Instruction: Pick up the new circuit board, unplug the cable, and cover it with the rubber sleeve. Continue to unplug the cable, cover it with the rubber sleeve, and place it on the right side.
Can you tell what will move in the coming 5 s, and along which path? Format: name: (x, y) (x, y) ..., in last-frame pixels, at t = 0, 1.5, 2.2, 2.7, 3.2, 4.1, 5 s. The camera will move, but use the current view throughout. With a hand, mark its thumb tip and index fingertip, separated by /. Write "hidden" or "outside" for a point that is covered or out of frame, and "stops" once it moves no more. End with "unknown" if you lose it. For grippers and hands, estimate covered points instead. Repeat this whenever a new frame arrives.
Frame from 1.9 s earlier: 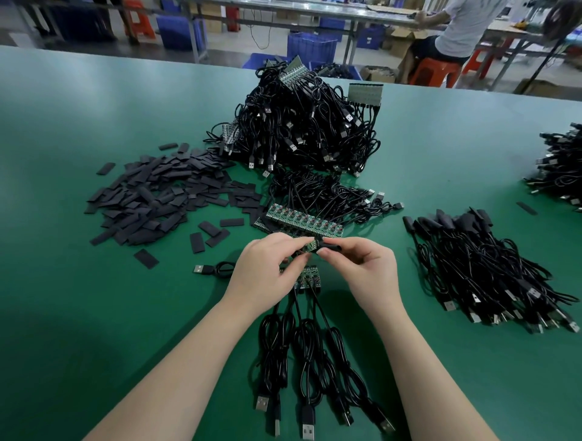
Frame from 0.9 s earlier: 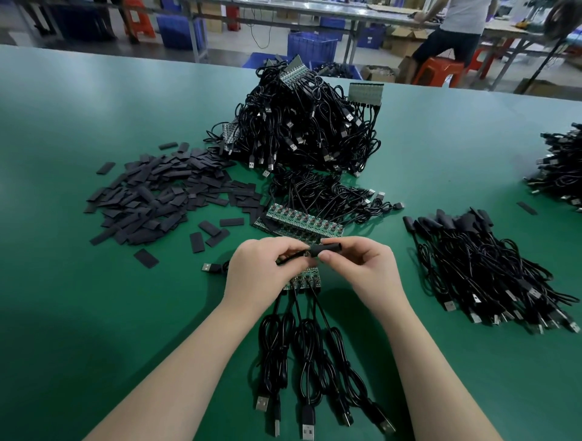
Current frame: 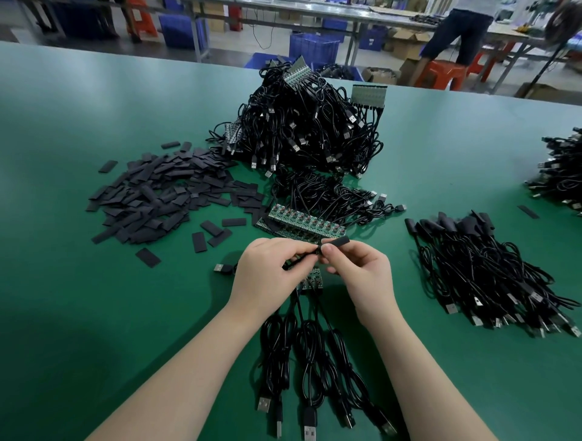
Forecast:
black USB cable with small circuit board: (293, 261) (292, 257) (437, 214) hidden hidden hidden hidden
black rubber sleeve: (336, 243) (333, 235) (479, 148) hidden hidden hidden hidden
green circuit board strip with black USB cables: (302, 351) (302, 351) (302, 351) (302, 351) (301, 347) (302, 336) (298, 329)
black USB cable with small circuit board: (349, 377) (349, 377) (349, 377) (349, 377) (349, 377) (348, 370) (341, 361)
left hand: (314, 256)/(317, 246) (313, 255)/(314, 229) (283, 229)/(286, 206) (289, 240)/(301, 230) (295, 245)/(305, 233) (311, 254)/(314, 245) (311, 257)/(306, 238)
right hand: (320, 248)/(320, 244) (318, 245)/(315, 255) (449, 187)/(442, 194) (345, 245)/(347, 236) (297, 282)/(312, 269) (307, 265)/(316, 251) (316, 253)/(320, 251)

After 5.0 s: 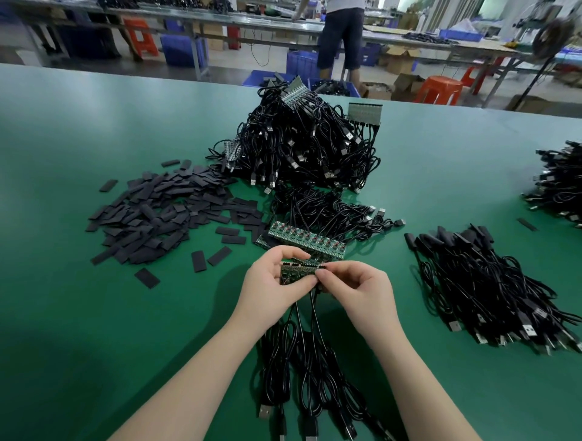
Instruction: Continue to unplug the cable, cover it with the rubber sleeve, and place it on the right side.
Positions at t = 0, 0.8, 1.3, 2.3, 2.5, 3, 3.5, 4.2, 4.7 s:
black USB cable with small circuit board: hidden hidden (366, 300) (332, 307) (312, 258) (235, 259) (179, 208) (237, 221) (228, 275)
black rubber sleeve: (219, 256) (219, 256) (219, 256) (219, 256) (219, 256) (220, 257) (220, 259) (274, 245) (331, 270)
black USB cable with small circuit board: (346, 386) (370, 364) (384, 351) (351, 381) stops
left hand: (313, 276)/(306, 258) (316, 276)/(299, 259) (326, 290)/(327, 259) (279, 237)/(293, 228) (259, 228)/(273, 214) (219, 216)/(225, 205) (173, 216)/(197, 219) (234, 217)/(242, 209) (306, 269)/(310, 264)
right hand: (317, 272)/(321, 271) (319, 272)/(322, 279) (431, 244)/(434, 240) (369, 224)/(372, 230) (345, 203)/(342, 203) (262, 222)/(255, 202) (229, 257)/(216, 257) (273, 251)/(278, 254) (331, 261)/(332, 248)

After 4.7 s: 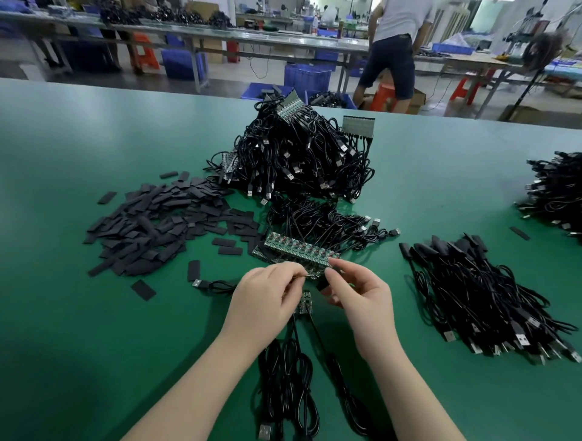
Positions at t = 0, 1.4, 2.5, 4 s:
left hand: (300, 280)/(305, 275) (304, 286)/(311, 274) (299, 291)/(308, 282) (310, 292)/(316, 256)
right hand: (325, 272)/(326, 259) (311, 285)/(314, 269) (307, 287)/(310, 277) (313, 282)/(314, 273)

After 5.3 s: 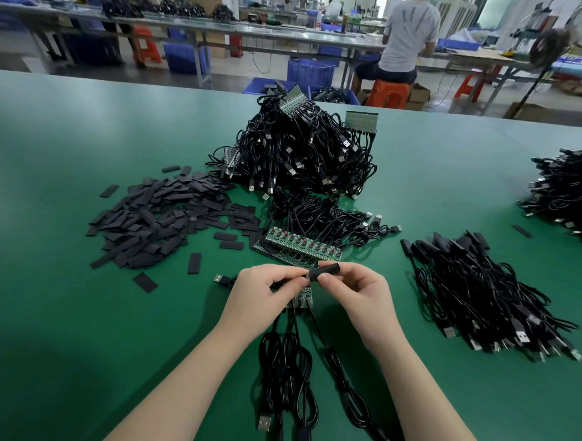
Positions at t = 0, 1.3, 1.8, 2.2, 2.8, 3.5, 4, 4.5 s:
left hand: (304, 280)/(312, 271) (307, 277)/(313, 268) (308, 274)/(312, 258) (311, 282)/(312, 262) (307, 276)/(309, 267) stops
right hand: (316, 277)/(316, 265) (320, 272)/(321, 261) (322, 271)/(321, 256) (318, 276)/(319, 263) (315, 272)/(315, 269) (311, 275)/(309, 270) (304, 280)/(305, 275) (309, 280)/(306, 270)

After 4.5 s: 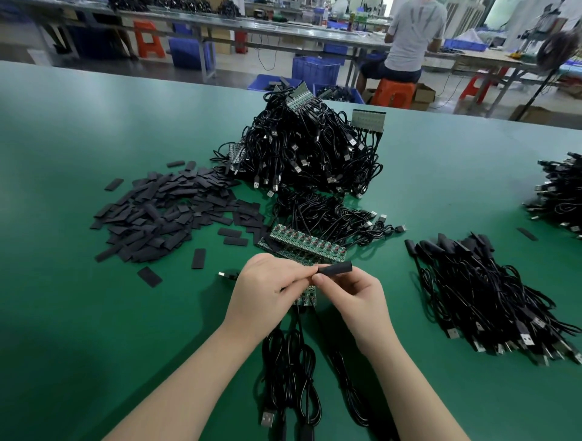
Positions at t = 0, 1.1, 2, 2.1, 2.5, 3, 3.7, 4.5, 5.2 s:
black USB cable with small circuit board: (287, 285) (283, 281) (293, 283) (300, 281) (467, 256) hidden hidden hidden hidden
black rubber sleeve: (336, 269) (324, 261) (346, 255) (354, 246) (457, 203) hidden hidden hidden hidden
left hand: (306, 275)/(315, 266) (304, 270)/(308, 257) (312, 279)/(320, 264) (324, 281)/(320, 257) (293, 256)/(295, 244) (312, 293)/(306, 277) (311, 282)/(306, 257) (311, 279)/(305, 256) (310, 279)/(294, 264)
right hand: (315, 278)/(312, 268) (320, 270)/(336, 235) (317, 269)/(314, 266) (323, 264)/(323, 264) (462, 224)/(458, 231) (313, 267)/(315, 252) (315, 276)/(315, 277) (315, 276)/(317, 277) (315, 274)/(319, 286)

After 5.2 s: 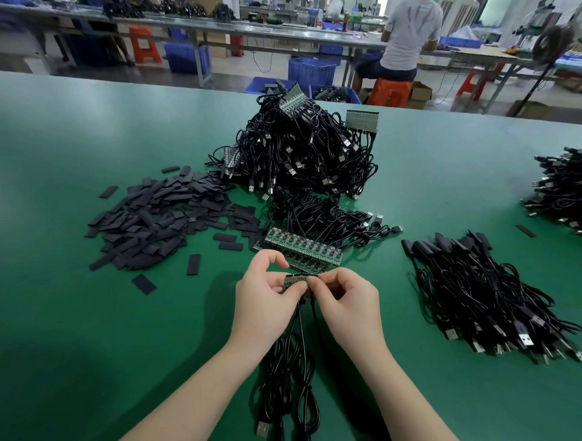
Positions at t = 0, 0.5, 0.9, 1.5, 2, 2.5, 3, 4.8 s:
black USB cable with small circuit board: (341, 386) (341, 381) (342, 378) (339, 377) (338, 377) (339, 380) (339, 383) (234, 296)
left hand: (304, 283)/(288, 268) (305, 278)/(291, 261) (304, 276)/(304, 263) (311, 283)/(311, 276) (308, 283)/(310, 277) (303, 286)/(305, 286) (305, 285)/(303, 287) (292, 290)/(295, 296)
right hand: (310, 278)/(314, 289) (310, 274)/(311, 275) (322, 269)/(319, 265) (309, 277)/(313, 274) (310, 277)/(313, 275) (307, 281)/(313, 286) (309, 280)/(313, 285) (276, 241)/(274, 235)

